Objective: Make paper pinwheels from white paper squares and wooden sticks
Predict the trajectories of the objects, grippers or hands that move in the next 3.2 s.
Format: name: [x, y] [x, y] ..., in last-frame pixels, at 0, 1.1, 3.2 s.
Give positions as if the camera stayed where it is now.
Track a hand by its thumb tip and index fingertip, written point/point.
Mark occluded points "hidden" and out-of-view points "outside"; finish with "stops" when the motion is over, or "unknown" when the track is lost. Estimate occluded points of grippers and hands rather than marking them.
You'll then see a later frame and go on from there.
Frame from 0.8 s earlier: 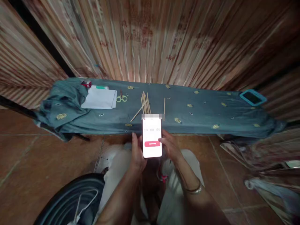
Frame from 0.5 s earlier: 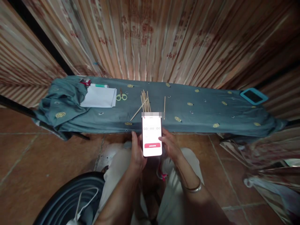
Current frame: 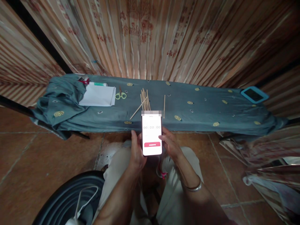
smartphone: [152, 134] [157, 124] hidden
left hand: [134, 130]/[150, 128] [141, 122]/[157, 122] [97, 112]/[92, 105]
right hand: [158, 137]/[153, 130] [150, 142]/[168, 122] [163, 104]/[161, 97]

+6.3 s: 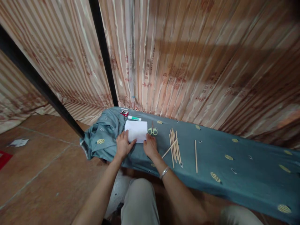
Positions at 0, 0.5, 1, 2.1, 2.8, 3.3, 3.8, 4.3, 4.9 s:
small red box of pins: [124, 113] [124, 113] [124, 113] [124, 114] [145, 120] [162, 124] stops
bunch of wooden sticks: [175, 147] [175, 147] [175, 147] [175, 147] [175, 147] [175, 147] [179, 144] [181, 145] [186, 142]
wooden stick: [196, 156] [196, 156] [196, 156] [196, 156] [196, 156] [196, 156] [188, 151] [183, 148] [187, 147]
wooden stick: [170, 149] [170, 149] [170, 149] [170, 149] [170, 149] [170, 149] [178, 151] [180, 151] [179, 147]
left hand: [135, 139]/[128, 131] [133, 145]/[127, 132] [133, 145]/[129, 136] [137, 145]/[132, 134] [137, 143]/[131, 132] [149, 144]/[146, 136] [175, 156]/[176, 145] [175, 155]/[175, 142] [170, 151]/[171, 142]
right hand: [146, 140]/[144, 135] [145, 134]/[143, 129] [134, 130]/[133, 126] [124, 113]/[126, 111] unknown

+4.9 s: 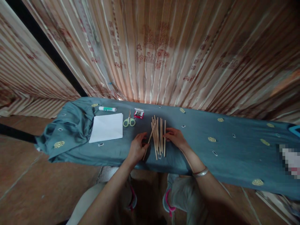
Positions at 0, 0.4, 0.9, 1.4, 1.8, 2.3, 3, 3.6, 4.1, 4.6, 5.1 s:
bunch of wooden sticks: [158, 136] [158, 136] [158, 136] [158, 136] [158, 136] [158, 136] [158, 136] [158, 136] [158, 136] [154, 139] [146, 135]
wooden stick: [149, 142] [149, 141] [149, 141] [149, 141] [149, 141] [149, 141] [149, 141] [149, 141] [149, 141] [149, 141] [137, 146]
wooden stick: hidden [158, 141] [148, 136] [161, 135] [162, 140] [154, 148] [149, 155] [167, 144] [166, 147] [164, 149] [162, 144]
left hand: [147, 144]/[148, 134] [151, 140]/[153, 136] [143, 131]/[141, 130] [150, 145]/[146, 143] [159, 150]/[160, 151] [158, 152]/[157, 151] [153, 152]/[153, 151] [117, 139]/[116, 133] [114, 137]/[117, 136] [109, 133]/[111, 132] [109, 134]/[111, 132]
right hand: [163, 135]/[163, 131] [159, 137]/[157, 133] [159, 144]/[156, 142] [172, 128]/[171, 126] [168, 127]/[165, 128] [159, 131]/[156, 133] [148, 144]/[144, 145] [162, 128]/[163, 132] [158, 132]/[159, 133] [155, 133]/[156, 128] [141, 136]/[146, 125]

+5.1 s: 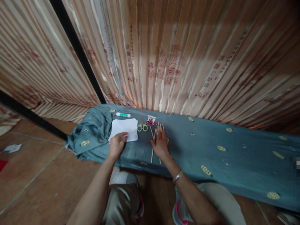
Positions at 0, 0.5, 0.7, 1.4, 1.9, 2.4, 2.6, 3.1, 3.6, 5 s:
single white paper square: [123, 128] [133, 119] [168, 127] [196, 148] [194, 150] [200, 158] [202, 158] [197, 152] [192, 150] [188, 148]
wooden stick: [153, 148] [159, 142] stops
wooden stick: [172, 148] [168, 140] stops
left hand: [126, 136]/[128, 134] [125, 122]/[124, 122] [152, 128]/[149, 129] [185, 145]/[182, 141] [180, 143]/[180, 139] [186, 146]/[186, 139] [197, 170]/[197, 154] [190, 167]/[194, 161] [184, 162]/[189, 154] [196, 177]/[194, 158]
right hand: [153, 140]/[158, 130] [163, 138]/[165, 127] [184, 135]/[176, 130] [206, 151]/[203, 148] [216, 161]/[211, 142] [216, 171]/[205, 162] [213, 171]/[203, 165] [205, 163]/[201, 163] [193, 147]/[195, 152] [190, 145]/[191, 146]

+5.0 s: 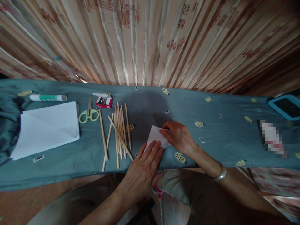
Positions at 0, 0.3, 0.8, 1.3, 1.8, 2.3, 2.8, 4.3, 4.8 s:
single white paper square: [156, 139] [156, 138] [156, 138] [156, 138] [156, 138] [157, 139] [159, 141] [162, 136] [162, 137]
left hand: [165, 174]/[164, 150] [165, 175]/[164, 150] [165, 174]/[164, 149] [165, 176]/[163, 150] [166, 176]/[164, 150] [167, 161]/[161, 140] [156, 145]/[158, 138] [156, 150]/[158, 138] [155, 150]/[157, 138]
right hand: [161, 130]/[163, 130] [163, 130]/[161, 130] [163, 130]/[160, 130] [163, 130]/[159, 128] [163, 133]/[154, 128] [162, 132]/[153, 128] [162, 135]/[154, 129] [156, 164]/[157, 142] [162, 169]/[167, 139]

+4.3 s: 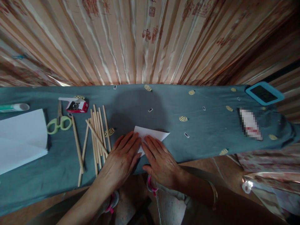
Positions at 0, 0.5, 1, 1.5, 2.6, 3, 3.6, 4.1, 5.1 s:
single white paper square: [146, 137] [146, 139] [146, 139] [145, 137] [143, 140] [143, 140] [143, 141] [140, 145] [144, 140]
left hand: [139, 153]/[141, 140] [139, 154]/[140, 141] [139, 154]/[141, 140] [144, 160]/[151, 148] [137, 162]/[146, 149] [146, 169]/[146, 150] [142, 173]/[144, 156] [124, 188]/[127, 170] [138, 170]/[142, 156]
right hand: [142, 167]/[141, 144] [148, 172]/[152, 140] [159, 154]/[160, 132] [151, 163]/[148, 142] [155, 149]/[149, 136] [155, 149]/[149, 136] [154, 151]/[149, 136] [154, 152]/[149, 137] [164, 153]/[163, 136]

